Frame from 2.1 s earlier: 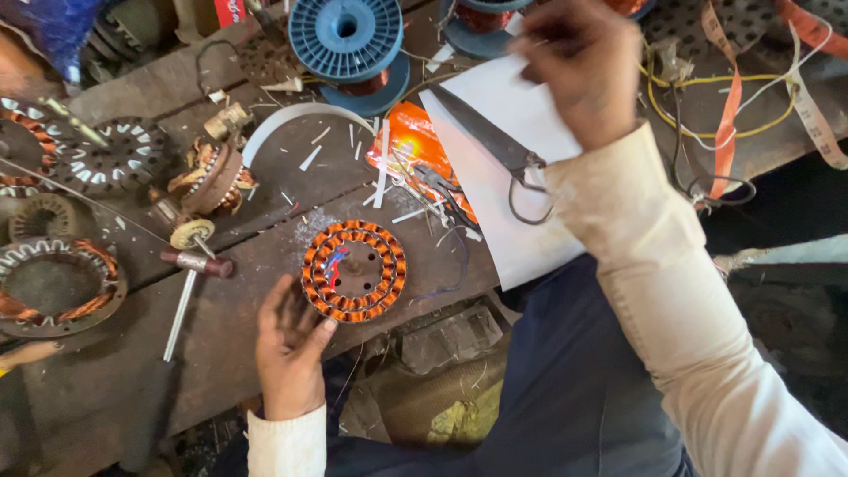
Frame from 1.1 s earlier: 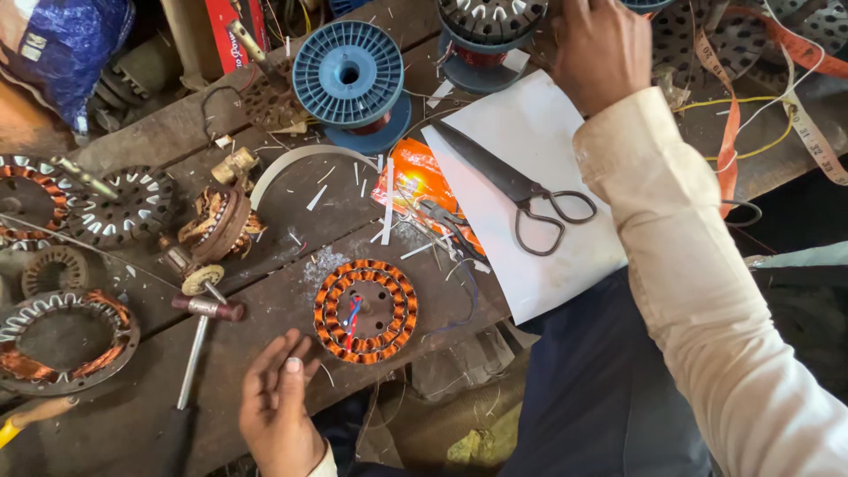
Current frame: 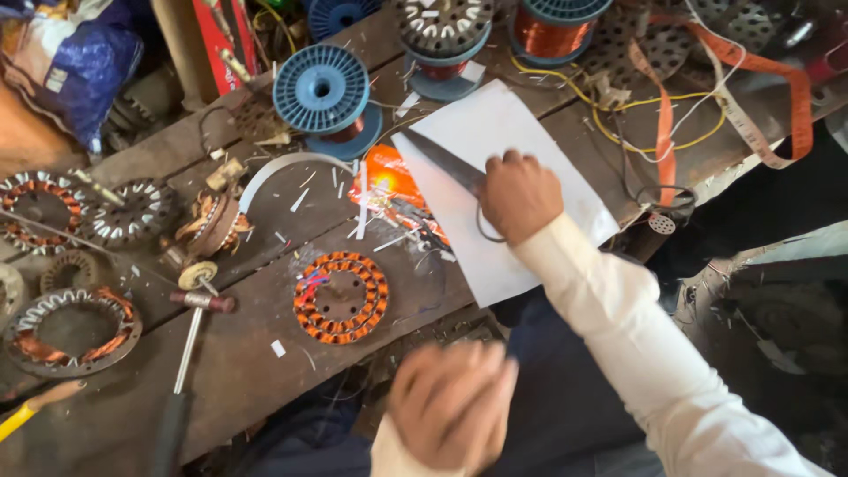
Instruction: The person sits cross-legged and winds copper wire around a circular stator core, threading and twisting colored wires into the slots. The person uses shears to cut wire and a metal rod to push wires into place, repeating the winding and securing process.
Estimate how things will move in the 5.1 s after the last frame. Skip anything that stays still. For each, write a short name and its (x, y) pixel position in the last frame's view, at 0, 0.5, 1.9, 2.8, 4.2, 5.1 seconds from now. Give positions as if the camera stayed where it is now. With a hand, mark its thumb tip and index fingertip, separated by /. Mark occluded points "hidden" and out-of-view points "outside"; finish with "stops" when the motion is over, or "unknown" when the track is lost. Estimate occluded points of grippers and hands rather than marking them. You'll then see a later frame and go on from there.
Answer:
large black metal shears: (474, 182) (490, 180) (485, 166) (519, 256) (530, 215) (448, 222)
short piece of thin copper wire: hidden hidden hidden hidden (523, 319) (355, 372)
left hand: (498, 377)/(497, 378) (459, 60)/(455, 53) (670, 113)/(640, 104) (413, 195)/(420, 193) (506, 318)/(516, 307) (353, 392)/(352, 379)
right hand: (481, 191)/(495, 182) (493, 200)/(504, 190) (497, 184)/(516, 161) (546, 269)/(505, 281) (523, 243)/(552, 206) (384, 338)/(339, 345)

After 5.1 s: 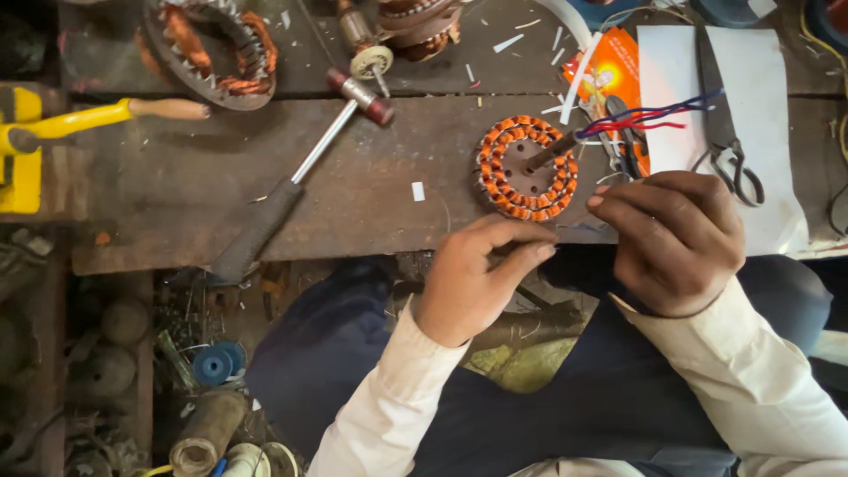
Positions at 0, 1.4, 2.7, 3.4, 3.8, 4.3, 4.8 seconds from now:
short piece of thin copper wire: (570, 231) (591, 218) (593, 257) (583, 265) (579, 264) (581, 257) (583, 252)
left hand: (548, 249)/(550, 234) (567, 269)/(589, 247) (598, 283)/(575, 227) (580, 278)/(576, 256) (577, 275)/(570, 258) (579, 269)/(574, 255) (577, 259)/(575, 250)
right hand: (631, 213)/(593, 191) (590, 229)/(583, 239) (606, 256)/(605, 253) (590, 269)/(594, 265) (598, 265)/(599, 258) (599, 258)/(601, 251) (590, 259)/(605, 245)

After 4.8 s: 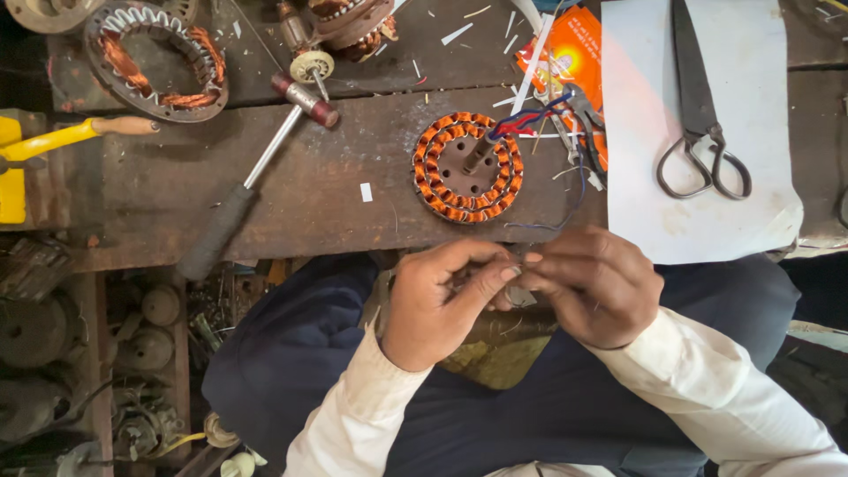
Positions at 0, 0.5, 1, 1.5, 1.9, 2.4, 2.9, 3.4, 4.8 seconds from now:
copper-wound stator with shaft and red and blue leads: (466, 167) (466, 167) (466, 167) (466, 167) (466, 167) (466, 167) (466, 167) (466, 167) (446, 177)
short piece of thin copper wire: (521, 262) (513, 243) (508, 254) (504, 247) (509, 247) (490, 261) (500, 249) (496, 249) hidden
left hand: (514, 270)/(516, 259) (488, 252)/(485, 242) (483, 250)/(482, 240) (482, 249)/(479, 242) (483, 252)/(488, 238) (472, 252)/(467, 252) (479, 240)/(495, 221) (491, 254)/(503, 240) (378, 177)/(392, 165)
right hand: (526, 270)/(543, 255) (560, 259)/(581, 237) (522, 281)/(526, 241) (513, 274)/(533, 243) (536, 259)/(528, 255) (521, 274)/(517, 265) (525, 264)/(516, 261) (521, 273)/(512, 277) (466, 284)/(457, 239)

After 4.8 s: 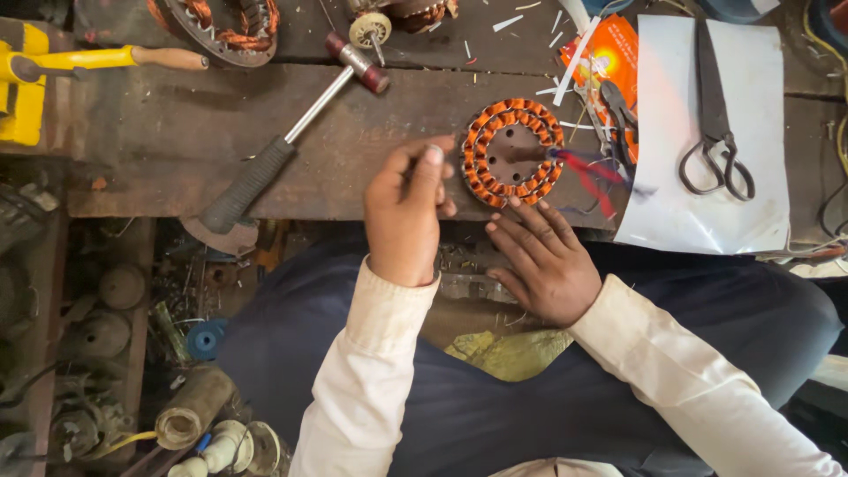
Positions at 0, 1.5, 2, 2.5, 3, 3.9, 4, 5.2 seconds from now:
left hand: (435, 153)/(446, 144) (488, 185)/(484, 174) (492, 179)/(486, 171) (499, 174)/(492, 164) (502, 174)/(496, 164) (508, 168)/(503, 155) (508, 168)/(503, 155) (443, 145)/(435, 132)
right hand: (493, 271)/(492, 225) (550, 168)/(559, 135) (556, 161)/(567, 144) (558, 160)/(569, 143) (555, 159)/(576, 144) (558, 148)/(579, 132) (556, 144)/(576, 134) (551, 134)/(566, 130)

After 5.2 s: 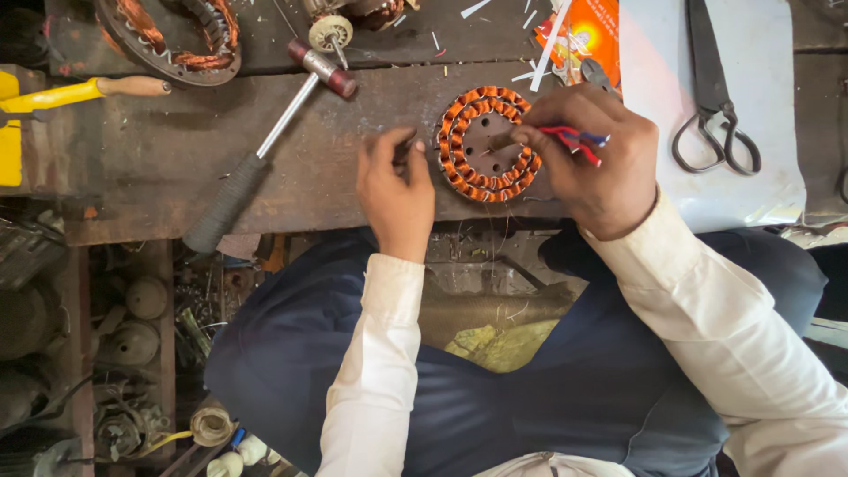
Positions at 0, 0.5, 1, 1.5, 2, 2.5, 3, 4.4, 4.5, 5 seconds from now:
copper-wound stator with shaft and red and blue leads: (489, 143) (494, 146) (496, 142) (497, 143) (499, 142) (495, 138) (494, 137) (498, 140) (491, 145) (501, 183)
short piece of thin copper wire: (427, 133) (495, 155) (495, 159) (495, 158) (502, 159) (497, 158) (497, 151) hidden hidden hidden
left hand: (417, 145)/(408, 132) (489, 161)/(483, 148) (486, 167)/(478, 166) (485, 162)/(479, 161) (487, 161)/(481, 156) (490, 163)/(479, 162) (491, 158)/(482, 159) (477, 160)/(475, 151) (459, 157)/(454, 139) (413, 205)/(456, 130)
right hand: (522, 129)/(537, 124) (523, 137)/(534, 128) (526, 142)/(538, 131) (525, 155)/(534, 139) (530, 145)/(548, 134) (537, 172)/(527, 143) (529, 148)/(532, 131) (515, 139)/(537, 105) (501, 159)/(519, 120) (583, 140)/(561, 141)

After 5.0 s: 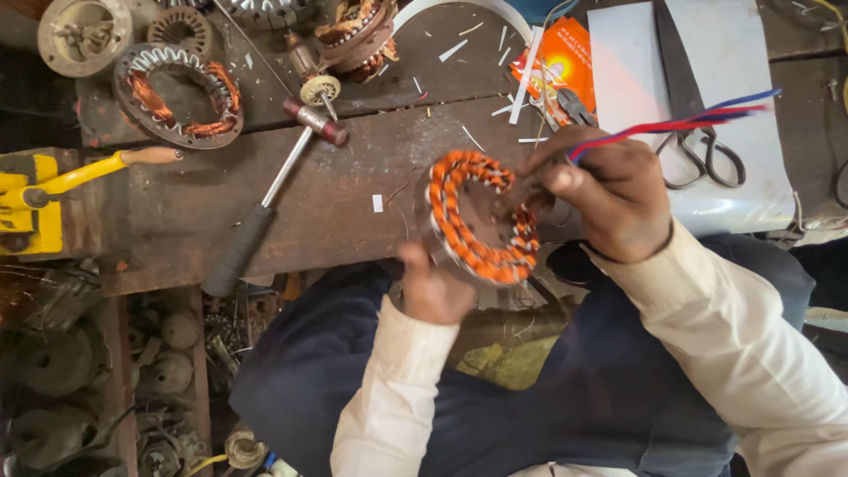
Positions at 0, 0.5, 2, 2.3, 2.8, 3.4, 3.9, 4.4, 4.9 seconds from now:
copper-wound stator with shaft and red and blue leads: (480, 219) (453, 247) (460, 226) (475, 197) (474, 186) stops
short piece of thin copper wire: hidden (480, 249) (482, 224) (494, 202) (483, 195) (473, 197) stops
left hand: (395, 246)/(438, 167) (429, 293)/(387, 180) (430, 238)/(418, 172) (446, 200)/(435, 148) (444, 175)/(421, 120) (474, 204)/(463, 191) (475, 201)/(469, 207) (474, 204)/(466, 216) (476, 209)/(466, 220)
right hand: (551, 176)/(534, 175) (490, 283)/(496, 235) (501, 227)/(502, 213) (508, 206)/(507, 195) (497, 203)/(494, 187) (484, 206)/(483, 192) (491, 196)/(507, 167) (517, 190)/(500, 169) (511, 178)/(505, 171)

